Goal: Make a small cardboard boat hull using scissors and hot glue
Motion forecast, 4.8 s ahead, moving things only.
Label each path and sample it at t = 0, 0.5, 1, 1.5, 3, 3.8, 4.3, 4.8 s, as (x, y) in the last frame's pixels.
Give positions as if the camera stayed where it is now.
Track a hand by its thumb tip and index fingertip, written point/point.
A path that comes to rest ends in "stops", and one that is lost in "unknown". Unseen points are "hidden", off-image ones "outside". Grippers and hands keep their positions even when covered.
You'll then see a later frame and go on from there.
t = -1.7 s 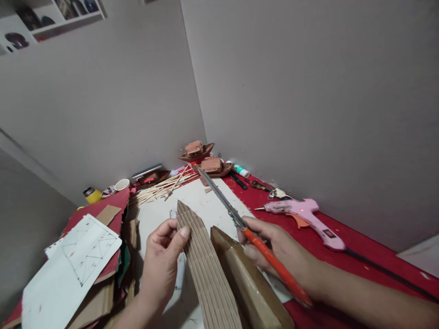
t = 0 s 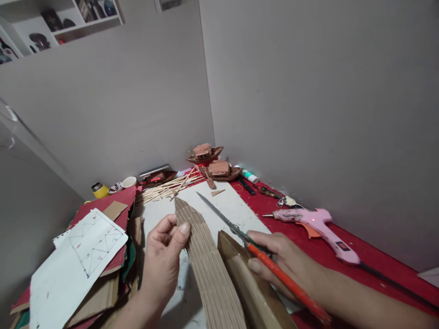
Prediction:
scissors with orange and green handles: (246, 241) (244, 247) (245, 250) (247, 244) hidden (244, 260) (248, 262) (249, 261)
pointed corrugated cardboard piece: (210, 272) (212, 272) (213, 271) (213, 272) (137, 216) (142, 220) (144, 221) (141, 223)
left hand: (188, 224)/(188, 223) (188, 226)/(190, 222) (188, 226)/(190, 222) (194, 227)/(195, 225) (175, 216)/(171, 237) (175, 219)/(172, 244) (178, 220)/(175, 245) (178, 222)/(175, 248)
right hand: (240, 262)/(260, 264) (241, 271)/(262, 263) (242, 273)/(264, 266) (239, 262)/(265, 263) unknown

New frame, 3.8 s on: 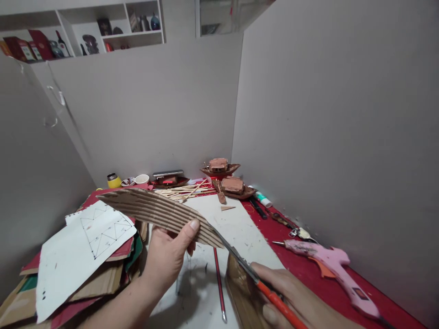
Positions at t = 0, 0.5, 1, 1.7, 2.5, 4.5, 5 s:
scissors with orange and green handles: (253, 277) (256, 281) (256, 281) (254, 276) (256, 237) stops
pointed corrugated cardboard piece: (163, 213) (165, 214) (162, 216) (178, 222) (234, 269) outside outside
brown cardboard boat hull: (246, 303) (246, 303) (246, 303) (246, 303) (246, 303) outside outside
left hand: (195, 219)/(188, 242) (198, 221)/(191, 243) (198, 223)/(191, 246) (209, 230)/(203, 243) (256, 291)/(242, 272) unknown
right hand: (254, 316)/(245, 296) (254, 319)/(261, 313) (248, 310)/(254, 310) (245, 290)/(263, 299) (257, 237)/(255, 230) (246, 281)/(239, 254) (247, 281)/(243, 270)

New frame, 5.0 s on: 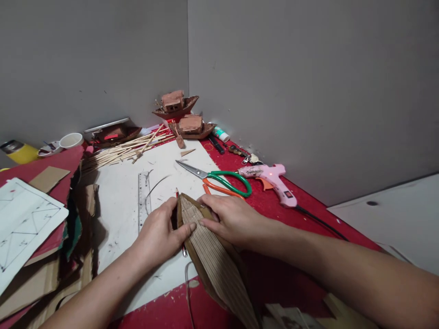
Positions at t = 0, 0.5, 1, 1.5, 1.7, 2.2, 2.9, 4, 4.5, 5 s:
pointed corrugated cardboard piece: (214, 258) (213, 257) (211, 256) (203, 250) (199, 240) (180, 214) (178, 210) (185, 223) (189, 232) (191, 240)
brown cardboard boat hull: (212, 261) (211, 261) (210, 259) (204, 252) (199, 241) (180, 215) (178, 212) (185, 226) (189, 234) (193, 241)
left hand: (192, 223)/(188, 213) (187, 217)/(187, 215) (187, 209)/(186, 217) (195, 206)/(193, 206) (194, 204)/(191, 196) (170, 192)/(167, 183) (168, 189)/(163, 178) (171, 191)/(169, 184) (174, 194)/(173, 191) (176, 194)/(177, 198)
right hand: (203, 220)/(200, 210) (199, 215)/(200, 206) (200, 217)/(200, 208) (200, 211)/(200, 202) (197, 209)/(197, 195) (194, 235)/(191, 228) (192, 234)/(186, 223) (188, 232)/(185, 229) (187, 230)/(186, 228) (189, 232)/(189, 231)

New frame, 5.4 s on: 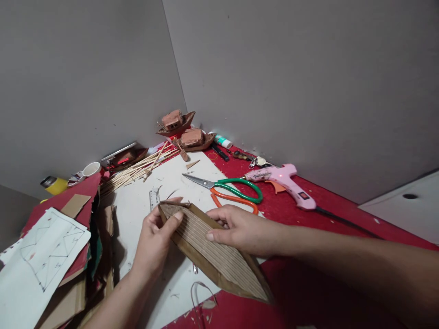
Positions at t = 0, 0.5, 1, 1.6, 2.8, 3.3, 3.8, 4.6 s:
pointed corrugated cardboard piece: (212, 248) (193, 214) (173, 208) (177, 214) (196, 265) (198, 193) (192, 200) (185, 222)
brown cardboard boat hull: (211, 251) (193, 217) (173, 208) (177, 214) (196, 267) (197, 187) (191, 196) (185, 219)
left hand: (184, 213)/(182, 203) (164, 205)/(161, 199) (150, 200)/(145, 197) (150, 210)/(149, 207) (148, 312)/(148, 295) (201, 246)/(179, 215) (183, 205)/(174, 194) outside
right hand: (206, 242)/(206, 242) (220, 193)/(211, 184) (206, 257)/(188, 258) (217, 227)/(214, 232) (217, 229)/(205, 229) (231, 181)/(222, 172) (228, 185)/(215, 178) (224, 200)/(208, 188)

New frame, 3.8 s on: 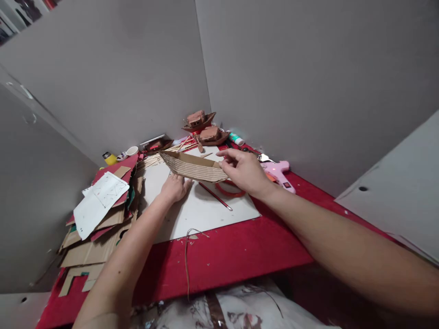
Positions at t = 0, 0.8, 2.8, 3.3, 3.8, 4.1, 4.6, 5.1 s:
pointed corrugated cardboard piece: (195, 170) (189, 183) (187, 224) (183, 214) stops
brown cardboard boat hull: (195, 167) (189, 181) (187, 224) (185, 213) (184, 216) stops
long looped cardboard trimming: (187, 243) (188, 281) hidden hidden hidden hidden hidden hidden
left hand: (192, 179)/(188, 173) (178, 281)/(183, 286) (147, 297)/(156, 298) (196, 229)/(206, 215) (195, 226)/(203, 221) (184, 227)/(191, 225) (187, 230)/(192, 224) (187, 233)/(193, 226)
right hand: (220, 163)/(213, 158) (216, 172)/(208, 165) (203, 200)/(194, 192) (204, 198)/(199, 196) (199, 214)/(199, 218) (200, 228)/(200, 218) (200, 221)/(200, 221) (203, 200)/(200, 203)

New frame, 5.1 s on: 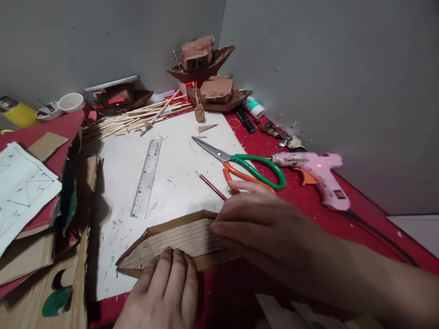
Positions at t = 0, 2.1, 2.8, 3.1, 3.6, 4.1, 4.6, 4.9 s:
scissors with orange and green handles: (230, 161) (230, 161) (230, 161) (230, 161) (230, 161) (226, 159) (225, 159) (223, 155)
pointed corrugated cardboard piece: (176, 241) (220, 268) (219, 243) (228, 242) (226, 249) (180, 187) (178, 188) (184, 200)
brown cardboard boat hull: (176, 242) (217, 278) (220, 245) (229, 244) (227, 250) (179, 191) (177, 190) (183, 202)
right hand: (224, 234)/(215, 238) (243, 231)/(205, 203) (233, 190)/(224, 187) (231, 191)/(232, 200) (224, 195)/(226, 205) (243, 175)/(249, 183) (256, 179)/(249, 176) (243, 178)/(249, 176)

